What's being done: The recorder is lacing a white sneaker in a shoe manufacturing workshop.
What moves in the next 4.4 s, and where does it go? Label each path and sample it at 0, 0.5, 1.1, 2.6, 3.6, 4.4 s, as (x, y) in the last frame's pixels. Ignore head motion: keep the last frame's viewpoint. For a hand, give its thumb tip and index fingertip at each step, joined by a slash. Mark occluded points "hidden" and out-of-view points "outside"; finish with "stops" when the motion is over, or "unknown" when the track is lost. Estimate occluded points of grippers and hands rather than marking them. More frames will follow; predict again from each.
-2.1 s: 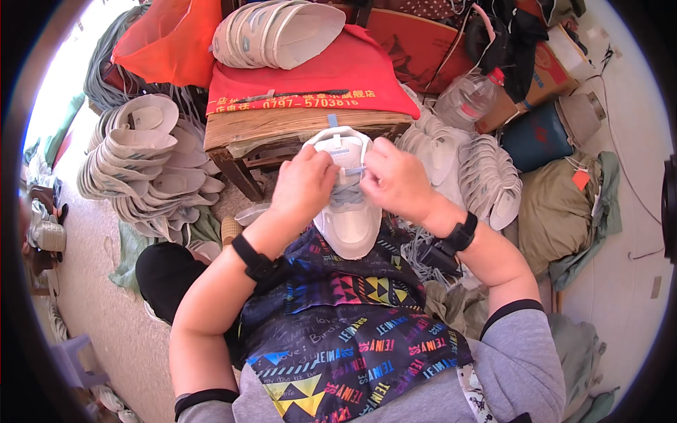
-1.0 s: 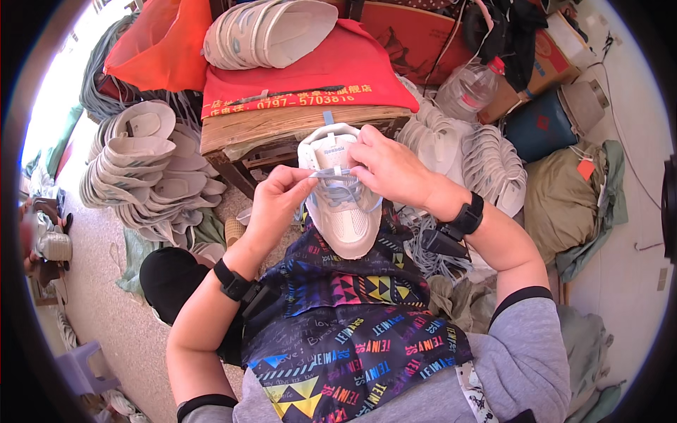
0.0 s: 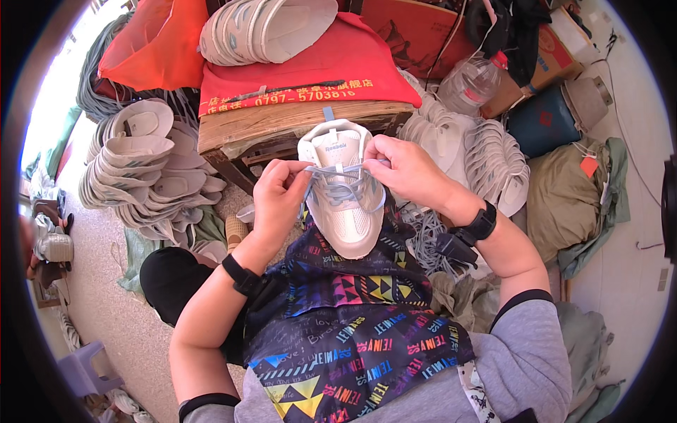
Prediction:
left hand: (308, 174)/(311, 169) (310, 182)/(304, 174) (259, 162)/(255, 160) (303, 172)/(300, 164) (298, 146)/(310, 149) (258, 169)/(260, 172)
right hand: (367, 164)/(372, 159) (401, 146)/(405, 140) (374, 169)/(384, 172) (379, 163)/(381, 156) (354, 164)/(353, 160) (399, 160)/(393, 152)

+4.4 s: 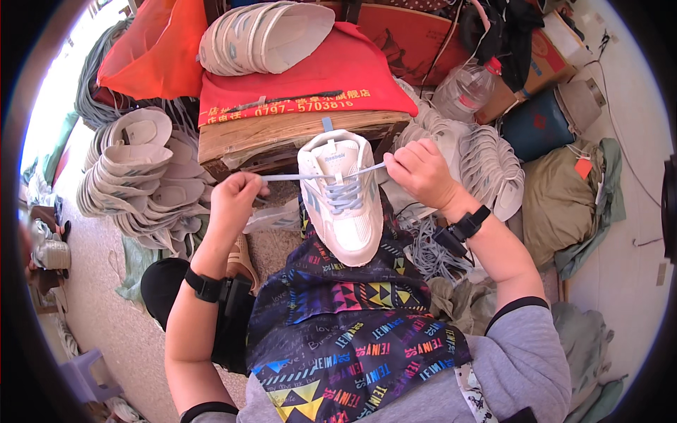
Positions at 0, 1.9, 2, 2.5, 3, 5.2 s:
left hand: (258, 179)/(259, 182) (272, 184)/(278, 202) (255, 171)/(263, 188) (128, 194)/(131, 184) (185, 178)/(188, 165) (314, 114)/(327, 114)
right hand: (397, 169)/(391, 162) (390, 174)/(388, 174) (388, 170)/(384, 170) (486, 138)/(483, 130) (452, 149)/(447, 143) (326, 118)/(320, 112)

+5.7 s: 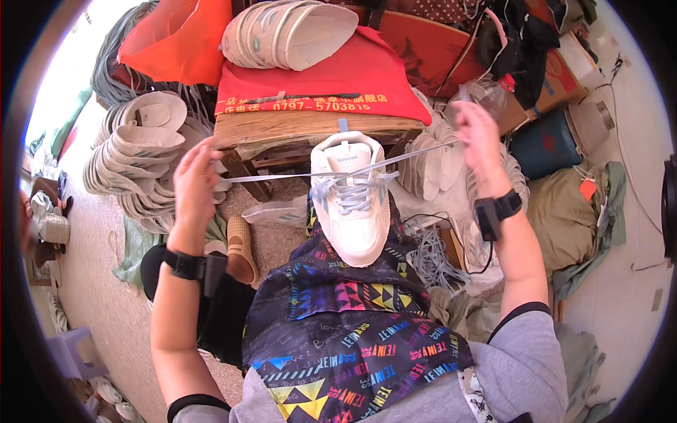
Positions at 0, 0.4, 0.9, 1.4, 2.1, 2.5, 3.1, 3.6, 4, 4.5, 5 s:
left hand: (206, 146)/(212, 137) (209, 148)/(214, 141) (219, 152)/(223, 147) (318, 179)/(317, 182) (318, 179)/(316, 174) (318, 182)/(320, 169) (319, 129)/(319, 124) (336, 184)/(335, 177) (323, 181)/(322, 177) (321, 189)/(324, 183) (314, 181)/(312, 176)
right hand: (462, 107)/(455, 104) (487, 105)/(477, 101) (468, 123)/(462, 122) (379, 173)/(380, 180) (382, 165)/(376, 156) (374, 175)/(376, 165) (368, 98)/(368, 100) (361, 164)/(365, 155) (359, 165)/(371, 161) (363, 167)/(371, 163) (382, 167)/(389, 167)

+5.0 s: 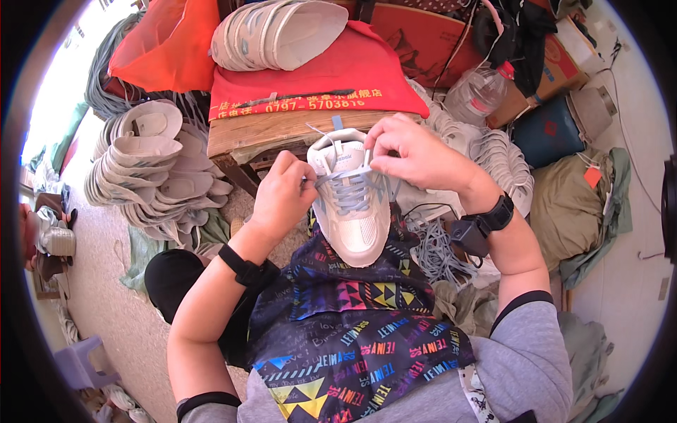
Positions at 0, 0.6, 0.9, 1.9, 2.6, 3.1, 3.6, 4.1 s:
left hand: (311, 182)/(309, 176) (334, 157)/(336, 150) (327, 152)/(326, 145) (241, 126)/(253, 123) (276, 162)/(279, 165) (310, 177)/(308, 178) (316, 171)/(308, 176) (324, 168)/(320, 181)
right hand: (377, 164)/(385, 163) (371, 167)/(360, 162) (356, 164)/(354, 160) (361, 156)/(359, 151) (419, 124)/(412, 117) (374, 160)/(376, 153) (374, 160)/(364, 148) (367, 160)/(369, 155)

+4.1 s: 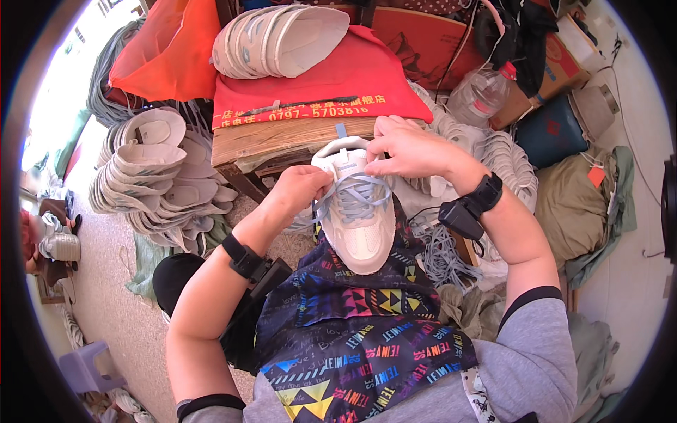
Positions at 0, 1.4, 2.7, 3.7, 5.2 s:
white sneaker upper: (355, 207) (353, 207) (358, 265) (357, 266) hidden
white sneaker upper: hidden hidden (349, 188) (346, 197) (360, 201)
left hand: (330, 175)/(327, 188) (269, 222)/(267, 219) (341, 167)/(310, 128) (328, 179)/(305, 144) (360, 249)/(364, 261)
right hand: (373, 167)/(375, 162) (339, 130)/(338, 128) (391, 214)/(380, 213) (433, 235)/(432, 234) (448, 204)/(440, 197)

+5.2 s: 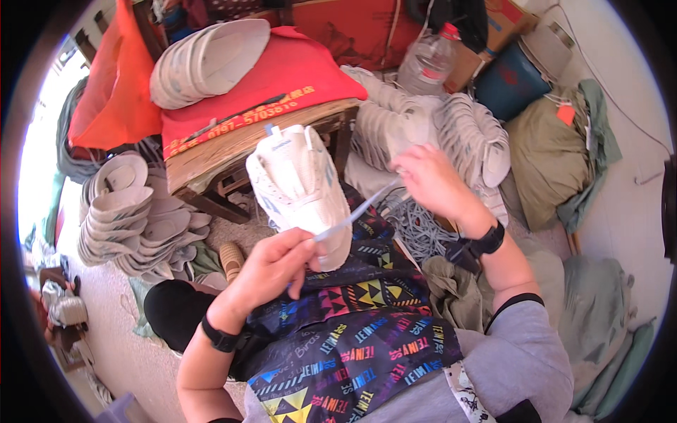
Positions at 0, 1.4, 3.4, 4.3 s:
gray-blue shoelace: (354, 215) (308, 194) (310, 195) (304, 198)
left hand: (311, 240)/(321, 252) (302, 214)/(291, 194) (133, 253)/(135, 239) (287, 209)/(290, 220)
right hand: (399, 175)/(389, 170) (315, 191)/(319, 187) (461, 198)/(460, 200) (330, 186)/(333, 189)

